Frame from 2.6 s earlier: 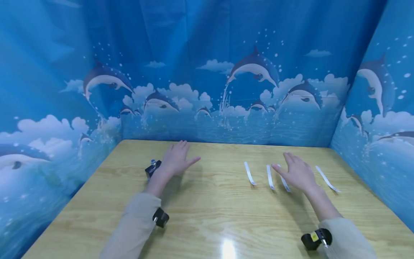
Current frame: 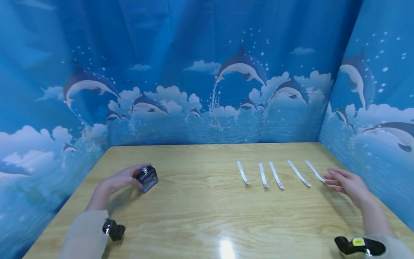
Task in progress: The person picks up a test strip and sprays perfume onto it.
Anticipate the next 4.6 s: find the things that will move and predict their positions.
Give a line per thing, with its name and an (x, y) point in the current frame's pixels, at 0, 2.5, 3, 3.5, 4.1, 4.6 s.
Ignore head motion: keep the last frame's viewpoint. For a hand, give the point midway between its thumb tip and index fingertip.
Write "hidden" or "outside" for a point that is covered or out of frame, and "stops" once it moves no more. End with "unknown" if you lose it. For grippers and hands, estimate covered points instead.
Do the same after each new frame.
dark glass perfume bottle: (148, 178) (150, 180) (155, 170) (164, 167) (177, 168) (181, 167)
white paper test strip: (315, 172) hidden (310, 163) (301, 161) (284, 165) (273, 165)
left hand: (145, 176) (151, 174) (154, 163) (165, 160) (179, 162) (185, 159)

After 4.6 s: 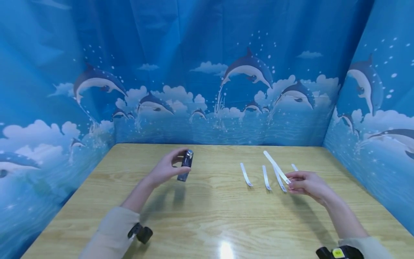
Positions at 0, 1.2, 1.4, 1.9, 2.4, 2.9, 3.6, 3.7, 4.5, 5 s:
dark glass perfume bottle: (186, 165) (204, 174) (205, 176) stops
white paper test strip: (277, 168) (256, 173) (251, 175) (244, 179) (240, 181) (237, 182) (238, 181) stops
left hand: (189, 158) (211, 165) (214, 168) (217, 170) stops
right hand: (286, 182) (262, 186) (258, 187) (250, 190) (247, 193) (244, 193) (246, 192) stops

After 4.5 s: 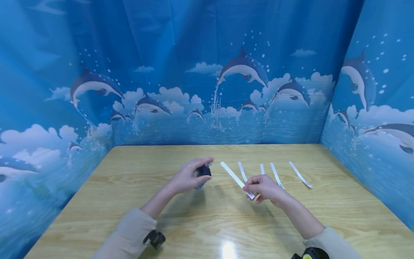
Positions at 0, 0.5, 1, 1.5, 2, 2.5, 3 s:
white paper test strip: (237, 180) (237, 179) (238, 179) (242, 179) (248, 179) (267, 173) (293, 167)
right hand: (244, 190) (245, 190) (245, 190) (248, 190) (253, 190) (271, 184) (296, 179)

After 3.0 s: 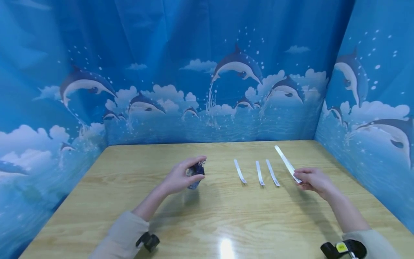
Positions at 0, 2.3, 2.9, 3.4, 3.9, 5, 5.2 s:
white paper test strip: (288, 165) (310, 168) stops
white paper test strip: (294, 172) (294, 172) (294, 172) (295, 171) (293, 170) (279, 160) (270, 162)
right hand: (291, 176) (327, 178) (306, 179) (301, 179) (301, 179) (286, 174) (277, 174)

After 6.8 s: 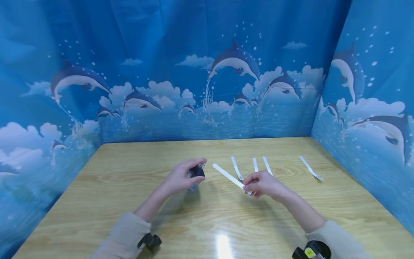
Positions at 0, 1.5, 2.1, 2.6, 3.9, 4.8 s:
white paper test strip: (232, 178) (231, 178) (231, 179) (231, 178) (237, 178) (261, 173)
right hand: (243, 189) (243, 189) (243, 189) (243, 188) (247, 188) (271, 184)

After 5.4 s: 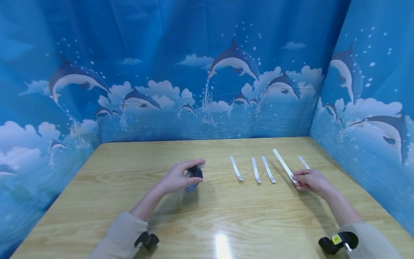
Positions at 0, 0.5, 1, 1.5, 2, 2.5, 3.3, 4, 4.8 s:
right hand: (290, 179) (296, 178) (295, 179) (295, 179) (299, 179) (283, 174) (271, 178) (273, 180) (273, 176)

